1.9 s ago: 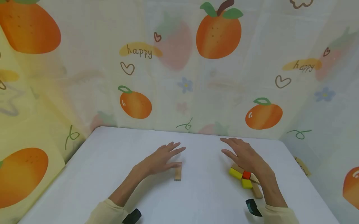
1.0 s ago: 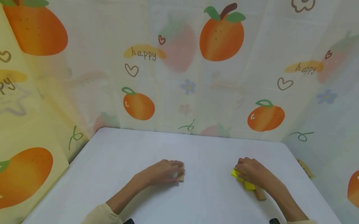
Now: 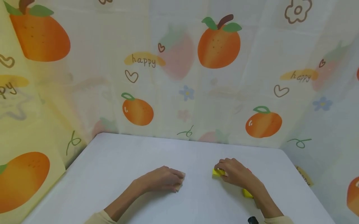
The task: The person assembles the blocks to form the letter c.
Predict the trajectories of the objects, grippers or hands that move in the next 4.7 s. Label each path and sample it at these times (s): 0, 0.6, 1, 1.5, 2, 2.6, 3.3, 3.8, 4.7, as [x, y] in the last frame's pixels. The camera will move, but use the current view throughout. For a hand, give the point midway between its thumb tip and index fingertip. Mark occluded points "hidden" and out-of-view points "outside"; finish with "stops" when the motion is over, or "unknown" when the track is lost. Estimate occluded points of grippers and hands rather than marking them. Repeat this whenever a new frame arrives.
yellow block: [218, 174] [197, 167] [190, 168] stops
left hand: [175, 187] [177, 186] [178, 183] [178, 183] [177, 183] [182, 176] stops
right hand: [215, 173] [194, 166] [188, 167] [189, 168] [190, 168] [204, 168] [228, 170] [233, 174] [230, 177]

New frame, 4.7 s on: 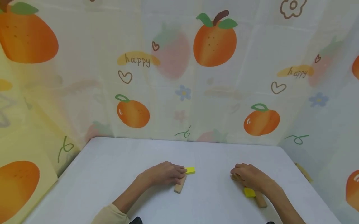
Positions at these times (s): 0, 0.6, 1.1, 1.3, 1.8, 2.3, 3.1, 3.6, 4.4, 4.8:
plain wooden block: [237, 178] [234, 178] [232, 177] [226, 179] [209, 184] [184, 201] [180, 199] stops
right hand: [230, 177] [228, 177] [226, 179] [224, 181] [206, 188] [184, 204] [180, 204] stops

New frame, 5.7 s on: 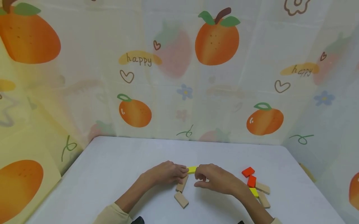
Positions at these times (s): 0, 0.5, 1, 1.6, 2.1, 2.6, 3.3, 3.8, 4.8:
red block: [248, 172] [248, 172] [248, 172] [248, 172] [247, 173] [244, 170] [241, 165] [227, 159] [206, 167]
right hand: [193, 183] [216, 166] [229, 155] [241, 169] [240, 172] [238, 169] [236, 167] [221, 163] [202, 168]

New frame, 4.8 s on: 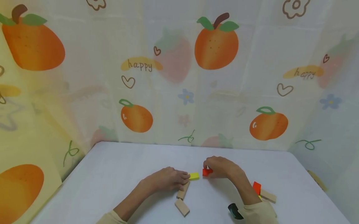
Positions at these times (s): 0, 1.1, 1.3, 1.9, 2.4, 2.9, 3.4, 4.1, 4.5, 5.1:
right hand: [204, 174] [200, 176] [201, 176] [201, 176] [201, 176] [201, 175] [211, 169] [249, 187] unknown

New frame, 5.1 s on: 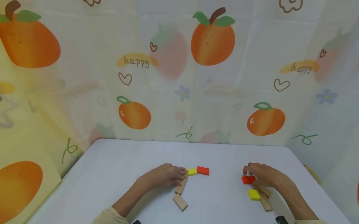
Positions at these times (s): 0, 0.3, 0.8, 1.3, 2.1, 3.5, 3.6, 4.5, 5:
red block: [248, 180] [247, 180] [246, 177] [239, 178] [214, 196] [191, 213] stops
right hand: [244, 181] [244, 180] [242, 179] [232, 181] [209, 199] [188, 215] stops

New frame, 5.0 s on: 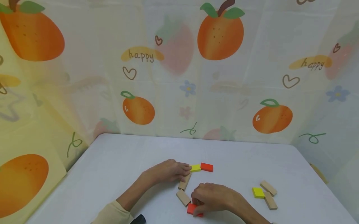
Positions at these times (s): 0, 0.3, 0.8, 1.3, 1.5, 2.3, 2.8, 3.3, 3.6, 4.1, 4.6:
plain wooden block: [269, 188] [269, 188] [269, 188] [269, 188] [269, 188] [269, 188] [265, 183] [263, 180] [260, 177] [240, 168] [225, 171]
right hand: [192, 211] [192, 211] [194, 203] [209, 182] [220, 172] [260, 179] [260, 182] [257, 177] [253, 173] [233, 166] [219, 169]

